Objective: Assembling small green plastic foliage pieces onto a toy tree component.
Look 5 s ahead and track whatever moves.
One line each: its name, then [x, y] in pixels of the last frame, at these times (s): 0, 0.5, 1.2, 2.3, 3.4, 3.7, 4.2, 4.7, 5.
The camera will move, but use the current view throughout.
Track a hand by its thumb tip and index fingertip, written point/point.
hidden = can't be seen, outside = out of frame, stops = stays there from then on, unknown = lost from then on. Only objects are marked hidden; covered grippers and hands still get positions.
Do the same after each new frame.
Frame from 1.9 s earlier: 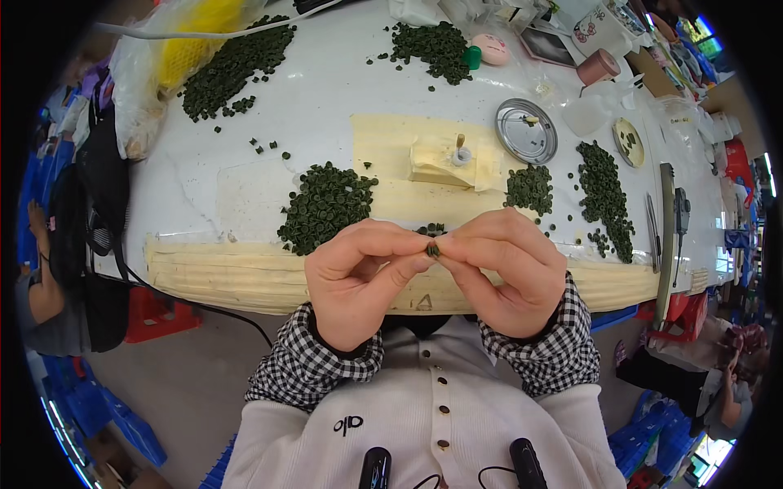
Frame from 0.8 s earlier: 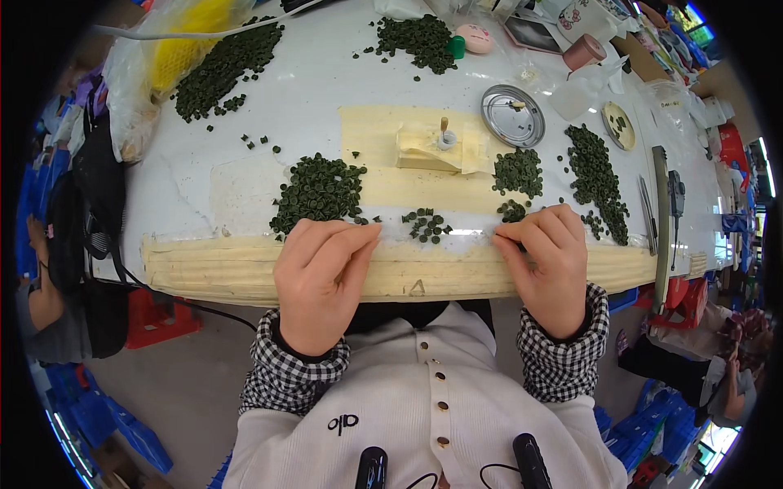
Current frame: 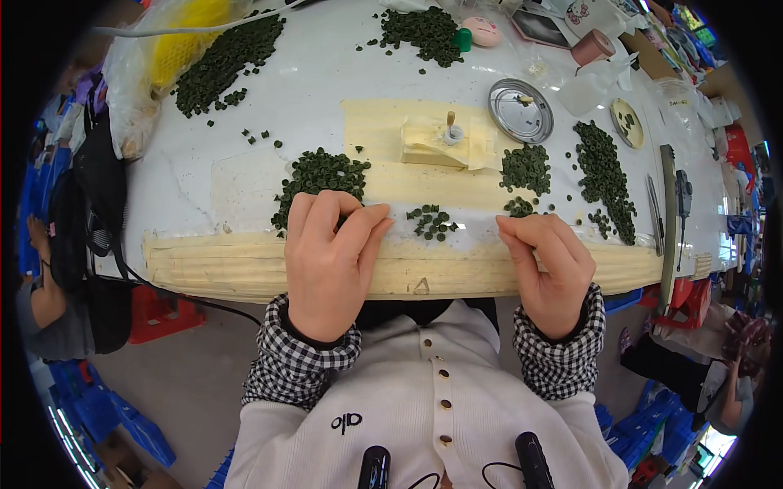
small green plastic piece: [392, 223] [406, 232] [368, 264] hidden hidden hidden hidden hidden hidden
small green plastic piece: hidden hidden hidden hidden [433, 229] [436, 227] [439, 230] [446, 235] [447, 238]
small green plastic disc: hidden hidden hidden hidden [471, 229] [464, 229] [462, 227] [455, 237] [453, 240]
left hand: [378, 224]/[378, 210] [402, 244]/[396, 219] [375, 265]/[282, 233] [367, 220]/[365, 211] [421, 232]/[437, 212] [423, 236]/[434, 214] [426, 238]/[434, 217] [427, 240]/[439, 222] [430, 241]/[439, 228]
right hand: [507, 235]/[509, 220] [506, 232]/[507, 218] [499, 229]/[501, 215] [505, 228]/[506, 212] [472, 239]/[470, 221] [464, 236]/[461, 219] [463, 236]/[460, 218] [459, 248]/[455, 224] [456, 251]/[453, 231]

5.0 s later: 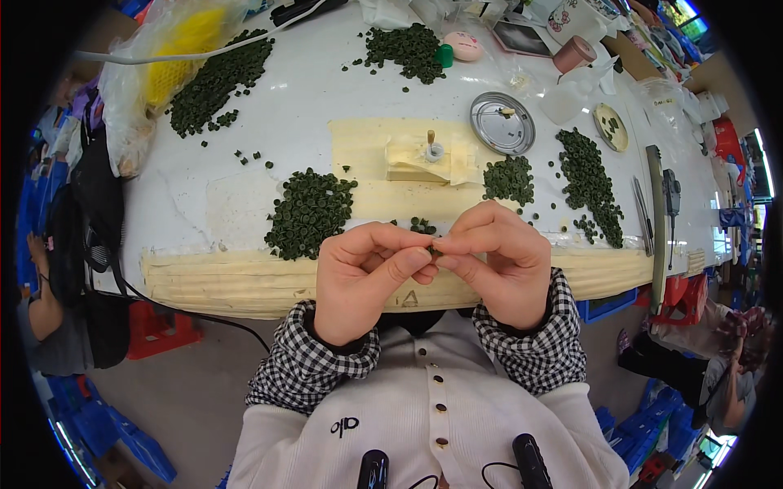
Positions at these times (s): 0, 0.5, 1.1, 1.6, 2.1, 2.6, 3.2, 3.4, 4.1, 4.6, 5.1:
needle applicator with wooden handle: [431, 138] [431, 138] [431, 138] [431, 138] [431, 138] [431, 138] [431, 138] [431, 138] [431, 138] [431, 138] [478, 138]
small green plastic piece: [432, 252] [432, 253] [434, 257] [436, 266] [425, 245] [423, 246] [422, 242] [422, 241] [422, 238] [399, 209] [394, 219]
left hand: [416, 255]/[424, 242] [419, 269]/[423, 247] [424, 274]/[421, 252] [425, 277]/[424, 259] [415, 261]/[414, 243] [411, 260]/[412, 243] [412, 257]/[412, 239] [410, 256]/[411, 239] [409, 251]/[411, 235] [386, 222]/[385, 207] [384, 233]/[384, 215]
right hand: [441, 263]/[437, 244] [442, 261]/[440, 243] [441, 266]/[443, 248] [443, 277]/[445, 260] [443, 265]/[431, 239] [440, 270]/[426, 243] [441, 263]/[429, 237] [441, 264]/[428, 238] [439, 264]/[430, 239] [482, 163]/[487, 137] [497, 140]/[506, 122]

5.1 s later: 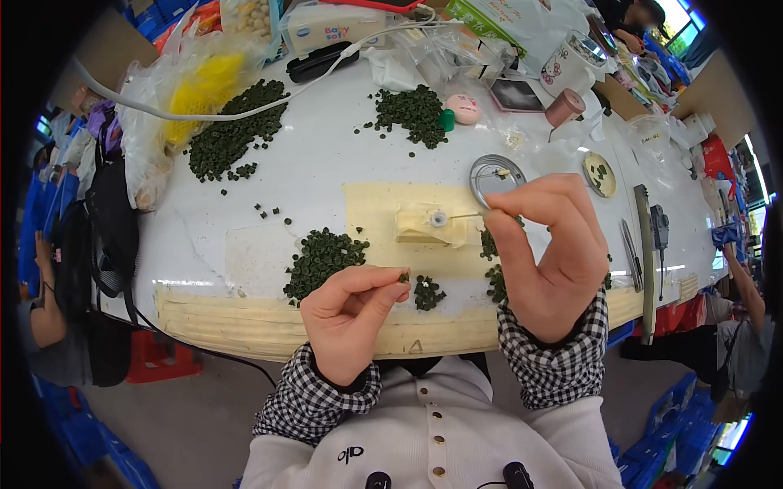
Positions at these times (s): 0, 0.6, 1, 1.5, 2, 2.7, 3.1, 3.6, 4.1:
needle applicator with wooden handle: [477, 214] [433, 266] [442, 256] [440, 210] stops
left hand: [395, 290]/[394, 273] [403, 298]/[403, 278] [402, 295]/[404, 276] [401, 293]/[400, 273] [402, 290]/[401, 271] [407, 290]/[410, 275] [387, 290]/[391, 280] [402, 273]/[402, 263] [402, 267]/[401, 264]
right hand: [493, 213]/[501, 200] [441, 264]/[438, 252] [456, 245]/[450, 236] [456, 212]/[455, 194] [449, 306]/[430, 272] [450, 300]/[433, 270] [477, 260]/[474, 236] [479, 252]/[478, 232] [486, 251]/[489, 231]

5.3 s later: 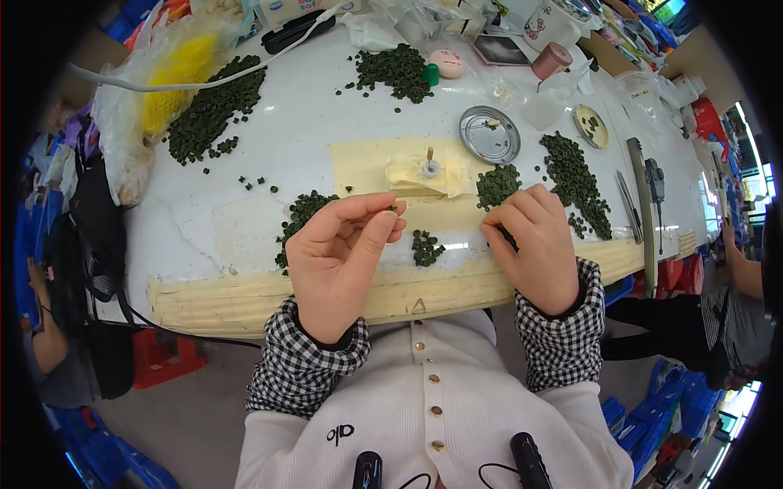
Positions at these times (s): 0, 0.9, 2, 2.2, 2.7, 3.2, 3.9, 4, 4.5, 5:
needle applicator with wooden handle: [429, 155] [429, 155] [429, 155] [429, 155] [429, 155] [429, 155] [429, 155] [429, 155] [429, 155] [463, 160]
small green plastic piece: [394, 209] [419, 243] [433, 246] [434, 248] [416, 233] [417, 233] [415, 232] [415, 232] [409, 229] [405, 226]
left hand: [384, 218]/[389, 199] [412, 255]/[415, 231] [420, 263]/[421, 241] [419, 265]/[420, 243] [403, 249]/[404, 226] [405, 248]/[405, 226] [405, 242]/[403, 224] [406, 242]/[404, 225] [399, 242]/[399, 221] [396, 239]/[395, 220]
right hand: [493, 227]/[498, 224] [454, 251]/[436, 226] [444, 251]/[434, 230] [442, 254]/[433, 231] [439, 256]/[426, 220] [435, 260]/[423, 225] [433, 258]/[421, 225] [435, 259]/[420, 225] [463, 182]/[463, 158] [473, 157]/[481, 149]

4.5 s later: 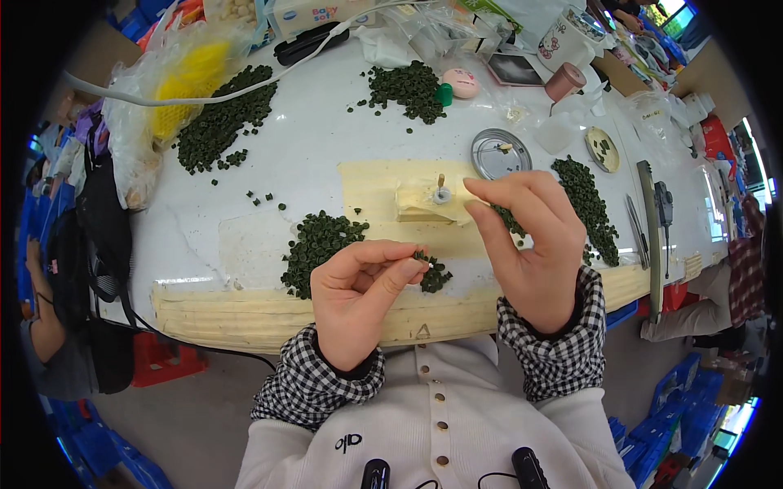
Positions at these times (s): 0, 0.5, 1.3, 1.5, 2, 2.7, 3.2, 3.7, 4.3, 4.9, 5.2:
needle applicator with wooden handle: [440, 181] [478, 193] [447, 227] [476, 189] [451, 185] stops
small green plastic piece: [418, 256] [415, 252] [419, 254] [419, 255] [416, 252] [417, 254] [420, 255] [421, 254] [419, 256] [420, 272] hidden
left hand: [408, 268]/[409, 247] [405, 264]/[405, 245] [409, 270]/[411, 246] [407, 270]/[410, 243] [407, 265]/[409, 241] [407, 268]/[410, 241] [409, 268]/[414, 245] [409, 268]/[413, 247] [406, 266]/[410, 245] [404, 283]/[410, 265] [401, 281]/[403, 266]
right hand: [475, 211]/[477, 186] [488, 188]/[496, 181] [449, 223]/[450, 220] [466, 190]/[473, 186] [462, 195]/[467, 175] [443, 280]/[429, 251] [450, 284]/[430, 248] [456, 284]/[431, 249] [440, 285]/[424, 251] [510, 259]/[512, 244] [500, 273]/[506, 267]

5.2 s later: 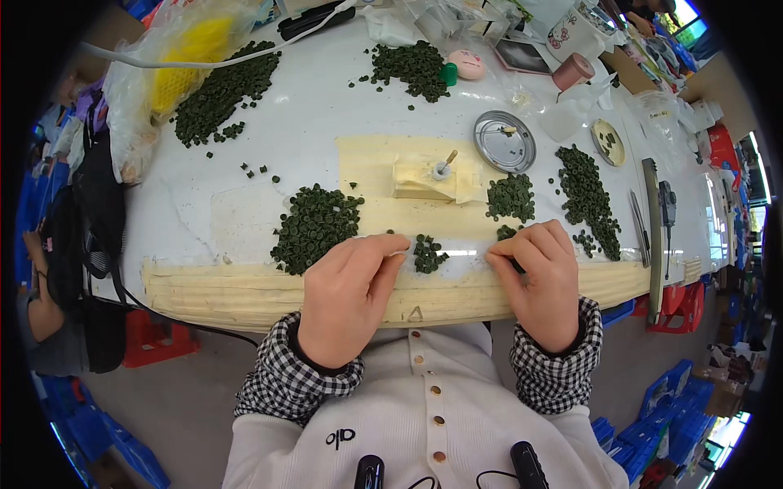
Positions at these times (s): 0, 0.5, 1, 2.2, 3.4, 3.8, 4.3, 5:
small green plastic disc: hidden hidden hidden [461, 268] [437, 273] [438, 275] hidden hidden
left hand: [395, 259]/[398, 244] [348, 259]/[345, 248] [318, 300]/[312, 291] [412, 276]/[425, 253] [414, 271]/[426, 259] [415, 273]/[427, 267] [422, 282]/[430, 262] [409, 273]/[417, 253]
right hand: [499, 257]/[505, 251] [495, 257]/[499, 243] [485, 260]/[488, 245] [469, 278]/[458, 260] [440, 283]/[437, 263] [440, 285]/[438, 265] [444, 284]/[437, 264] [438, 288]/[428, 259]

